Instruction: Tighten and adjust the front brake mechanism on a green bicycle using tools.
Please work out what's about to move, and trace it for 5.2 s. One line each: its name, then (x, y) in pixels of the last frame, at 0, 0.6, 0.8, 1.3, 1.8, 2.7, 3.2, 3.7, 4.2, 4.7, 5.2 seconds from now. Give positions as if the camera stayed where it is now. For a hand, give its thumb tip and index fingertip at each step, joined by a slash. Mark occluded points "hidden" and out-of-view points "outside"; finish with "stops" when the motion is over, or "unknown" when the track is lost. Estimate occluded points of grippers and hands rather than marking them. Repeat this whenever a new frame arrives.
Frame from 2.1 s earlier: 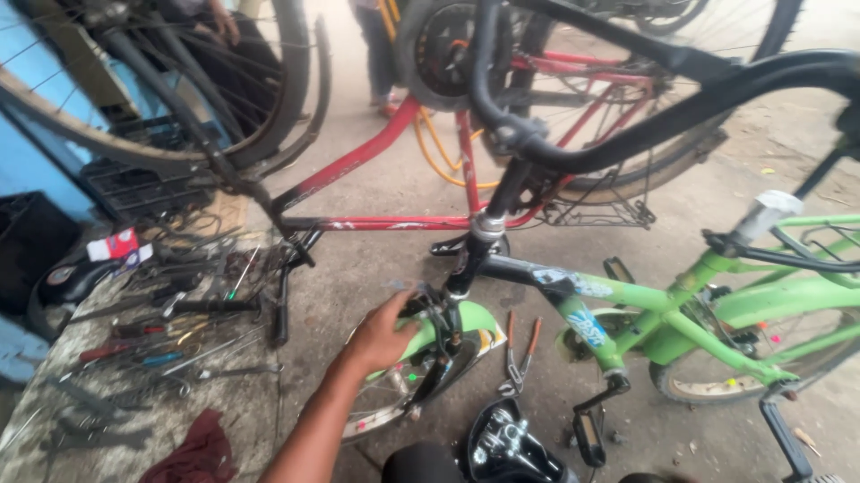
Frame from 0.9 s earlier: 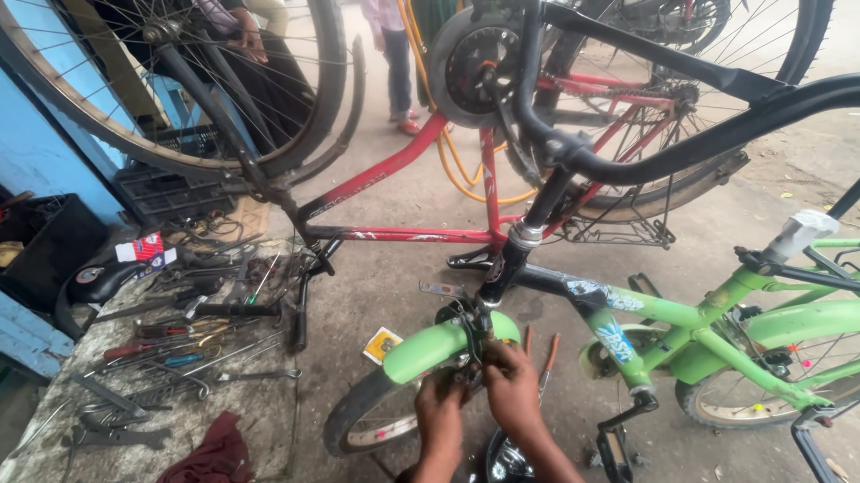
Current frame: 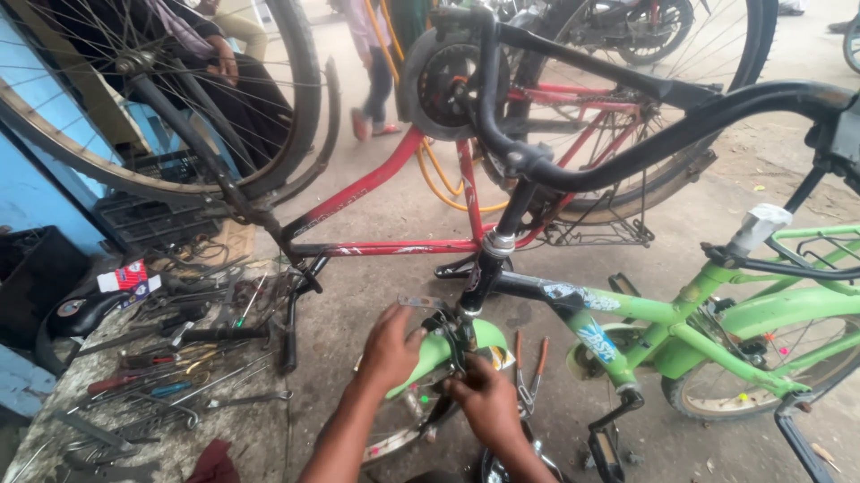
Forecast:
left hand: (416, 330)/(407, 304) (423, 336)/(434, 312) (423, 333)/(434, 310) (423, 329)/(442, 310) (422, 321)/(436, 314) (449, 391)/(416, 316) (454, 399)/(413, 325) (456, 403)/(416, 329) (450, 389)/(416, 344) (428, 371)/(419, 331) (423, 364)/(423, 337)
right hand: (450, 386)/(461, 355) (453, 381)/(467, 368) (459, 386)/(467, 364) (475, 369)/(470, 360) (477, 361)/(469, 364) (477, 372)/(474, 360) (467, 394)/(468, 363) (449, 394)/(451, 367) (447, 393)/(453, 368) (470, 435)/(475, 395) (443, 310)/(452, 266)

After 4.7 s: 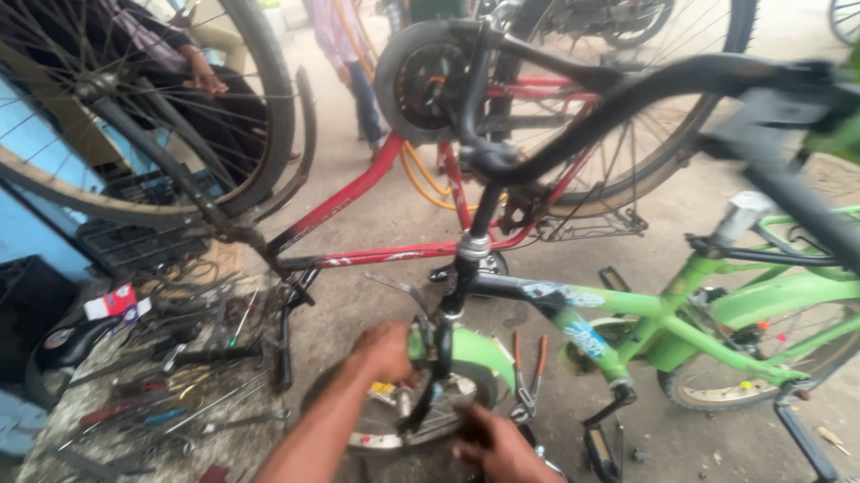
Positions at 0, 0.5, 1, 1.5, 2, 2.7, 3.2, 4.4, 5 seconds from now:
green bicycle: (548, 297) (554, 296) (545, 296) (554, 304) (561, 301) (569, 306) (579, 303) (578, 303) (566, 303)
T-handle socket wrench: hidden hidden hidden hidden hidden hidden (574, 429) (522, 360) (554, 376)
left hand: (414, 383)/(403, 342) (409, 376)/(408, 348) (408, 380)/(410, 348) (403, 380)/(406, 354) (390, 369)/(392, 349) (391, 373)/(399, 349) (397, 372)/(407, 340) stops
right hand: (462, 446)/(465, 403) (421, 321)/(428, 275) (410, 301)/(410, 279) (634, 139)/(571, 149) (569, 102)/(558, 102) (593, 398)/(595, 378) (629, 448)/(633, 440) (612, 405)/(604, 387) (601, 357)/(591, 385)

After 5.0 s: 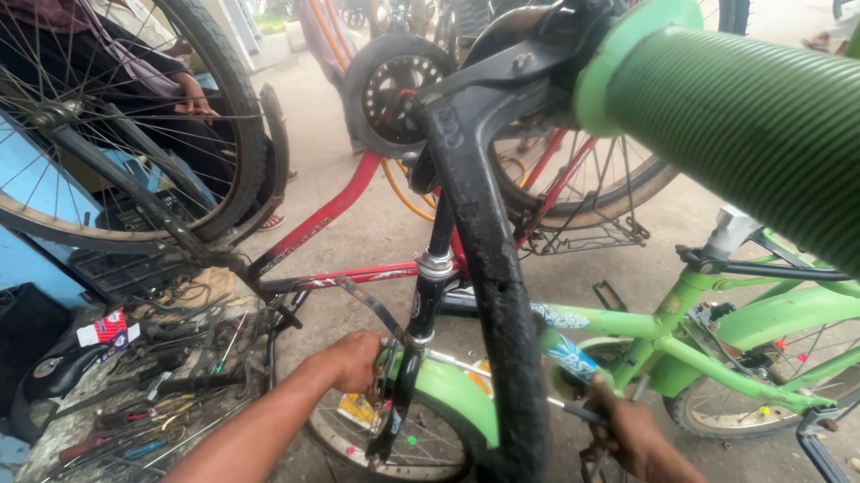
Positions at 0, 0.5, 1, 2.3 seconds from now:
green bicycle: (554, 322) (536, 320) (531, 316) (532, 325)
T-handle socket wrench: (548, 400) (531, 387) (543, 377) (525, 402)
left hand: (375, 401)/(387, 364) (372, 399)/(387, 360) (372, 399)/(384, 358) (378, 397)/(390, 347)
right hand: (598, 378)/(588, 409) (631, 384)/(605, 402) (636, 415)/(637, 376) (595, 430)/(600, 432)

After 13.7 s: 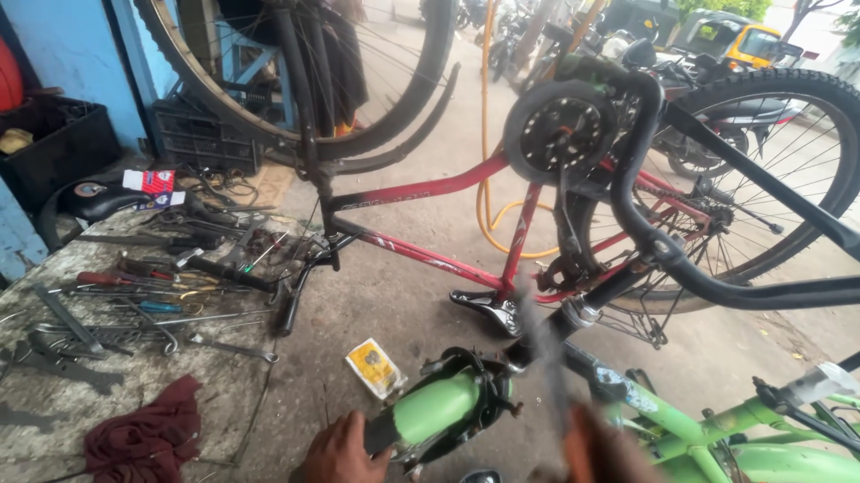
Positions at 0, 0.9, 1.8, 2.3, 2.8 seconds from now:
green bicycle: (621, 392) (634, 450) (628, 395) (620, 391) (616, 432)
orange-handled pliers: hidden (510, 366) (574, 428) (551, 394) (582, 328)

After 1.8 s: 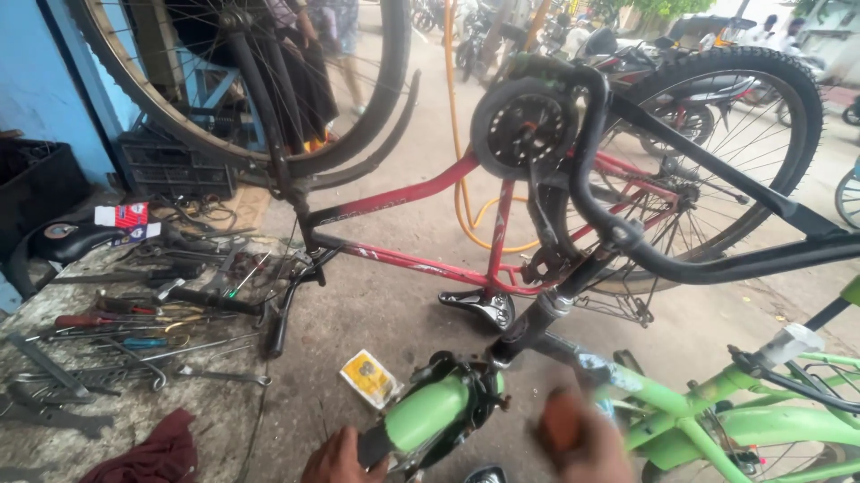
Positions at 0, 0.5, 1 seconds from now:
green bicycle: (611, 378) (603, 375) (604, 416)
orange-handled pliers: (558, 416) (534, 385) (553, 318)
right hand: (559, 409)/(567, 374) (544, 439)/(553, 377) (564, 392)/(559, 319)

